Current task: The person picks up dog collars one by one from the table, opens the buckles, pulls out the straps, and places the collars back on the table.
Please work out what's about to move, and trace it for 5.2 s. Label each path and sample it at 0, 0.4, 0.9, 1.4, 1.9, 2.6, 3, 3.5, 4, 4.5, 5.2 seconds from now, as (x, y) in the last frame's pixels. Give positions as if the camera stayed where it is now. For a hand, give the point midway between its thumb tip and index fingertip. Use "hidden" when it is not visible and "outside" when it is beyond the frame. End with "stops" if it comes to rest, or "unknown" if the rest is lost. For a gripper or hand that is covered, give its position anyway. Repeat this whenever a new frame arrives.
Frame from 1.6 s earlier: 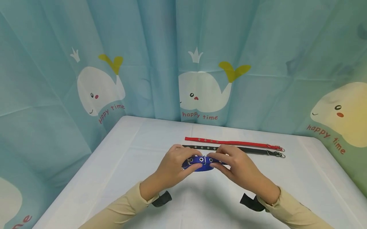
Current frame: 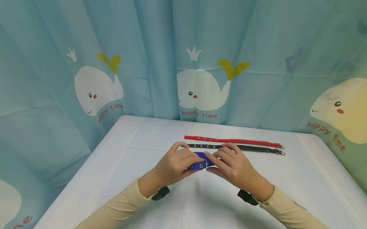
blue dog collar: (200, 161) (200, 160) (199, 161) (197, 160) (188, 156) (196, 159) (197, 157) stops
left hand: (201, 165) (202, 166) (203, 166) (203, 161) (186, 153) (197, 158) (194, 158) (196, 158) stops
right hand: (207, 162) (208, 162) (206, 163) (202, 177) (219, 159) (214, 159) (219, 158) (211, 160) (210, 157) (212, 160) (218, 158)

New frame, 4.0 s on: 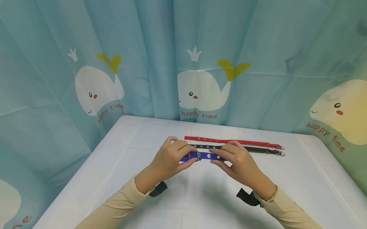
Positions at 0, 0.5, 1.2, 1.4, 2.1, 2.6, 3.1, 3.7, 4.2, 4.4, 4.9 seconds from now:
blue dog collar: (198, 156) (199, 158) (200, 157) (197, 157) (202, 163) stops
left hand: (196, 157) (198, 158) (197, 157) (194, 157) (201, 161) (202, 161) (203, 162) (205, 163) (205, 162) (204, 162) (201, 159)
right hand: (210, 158) (213, 160) (218, 158) (220, 157) (214, 162) (212, 162) (212, 163) (209, 165) (210, 162) (214, 161) (218, 161)

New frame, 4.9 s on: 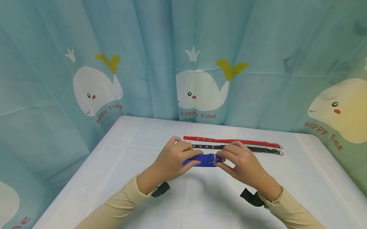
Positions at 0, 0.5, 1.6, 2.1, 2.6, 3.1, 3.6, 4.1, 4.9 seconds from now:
blue dog collar: (203, 161) (203, 160) (212, 163) (208, 150) (206, 145) (205, 140) (206, 155) (228, 160) (230, 161)
left hand: (200, 159) (198, 157) (197, 165) (185, 155) (169, 142) (172, 142) (174, 155) (188, 157) (189, 159)
right hand: (217, 160) (217, 161) (222, 158) (234, 164) (241, 172) (244, 163) (254, 163) (271, 162) (274, 174)

